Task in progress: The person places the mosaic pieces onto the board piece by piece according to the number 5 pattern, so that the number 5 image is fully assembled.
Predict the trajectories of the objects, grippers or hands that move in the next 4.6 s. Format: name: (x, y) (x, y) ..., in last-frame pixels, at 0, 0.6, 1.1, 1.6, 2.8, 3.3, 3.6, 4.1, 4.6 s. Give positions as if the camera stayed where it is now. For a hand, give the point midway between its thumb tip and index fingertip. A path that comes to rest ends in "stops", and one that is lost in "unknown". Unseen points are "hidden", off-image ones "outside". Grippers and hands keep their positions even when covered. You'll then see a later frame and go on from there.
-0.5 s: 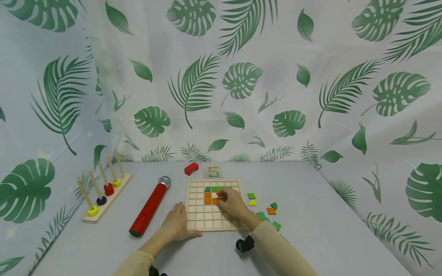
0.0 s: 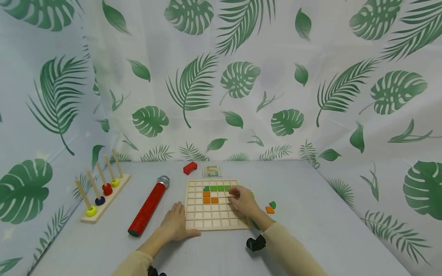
orange square tile: (270, 210) hidden hidden (269, 209) (242, 199) (231, 199) (225, 200) stops
right hand: (236, 195) (260, 196) (274, 203) (276, 207) (249, 196) (237, 197) (232, 198) (229, 198) (235, 196)

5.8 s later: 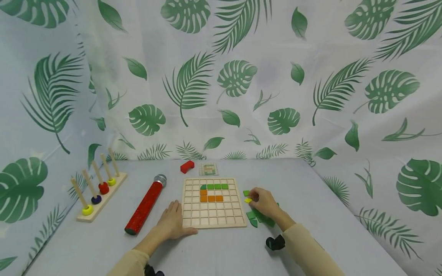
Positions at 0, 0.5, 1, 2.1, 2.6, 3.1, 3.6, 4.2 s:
yellow tile: (248, 200) (247, 200) (245, 200) (224, 197) stops
right hand: (256, 199) (254, 199) (252, 198) (231, 195) (232, 195) (242, 191) (254, 199) (273, 213)

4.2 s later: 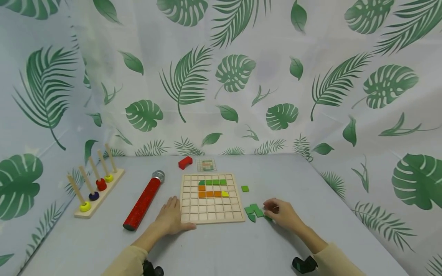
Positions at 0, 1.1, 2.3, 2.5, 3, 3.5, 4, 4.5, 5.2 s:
green square tile: (268, 217) (268, 212) (227, 201) stops
right hand: (271, 208) (275, 209) (234, 198) (232, 197) (233, 196) (248, 194) (261, 197) (266, 209) (267, 210)

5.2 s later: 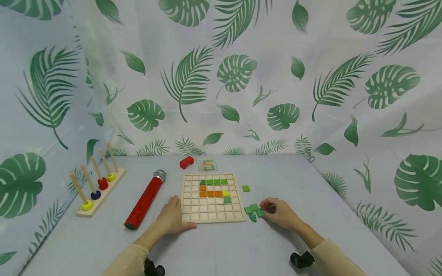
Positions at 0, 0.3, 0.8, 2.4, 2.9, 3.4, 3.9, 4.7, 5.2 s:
green square tile: (260, 212) (262, 210) (248, 203) (228, 206) stops
right hand: (268, 210) (270, 207) (256, 200) (242, 198) (255, 193) (260, 204) (262, 208) (263, 219) (260, 217)

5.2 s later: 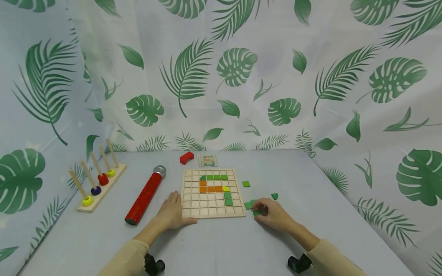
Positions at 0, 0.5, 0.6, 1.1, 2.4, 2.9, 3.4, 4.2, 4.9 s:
green quarter-circle tile: (256, 213) (242, 208) (237, 208) (229, 209) stops
green square tile: (254, 202) (254, 202) (254, 202) (254, 202) (254, 202) (254, 202) (256, 204) (237, 202) (220, 211)
right hand: (260, 212) (247, 207) (242, 207) (234, 208) (257, 191) (260, 199) (263, 202) (244, 199) (226, 208)

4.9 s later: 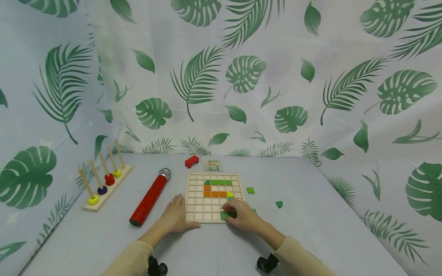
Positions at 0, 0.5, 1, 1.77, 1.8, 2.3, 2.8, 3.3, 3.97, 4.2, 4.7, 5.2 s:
green square tile: (254, 211) (254, 211) (254, 211) (254, 211) (254, 211) (253, 213) (247, 208) (227, 209) (216, 215) stops
right hand: (231, 214) (231, 213) (235, 208) (258, 204) (258, 205) (260, 211) (255, 205) (235, 206) (223, 212) (224, 212) (242, 200) (274, 199)

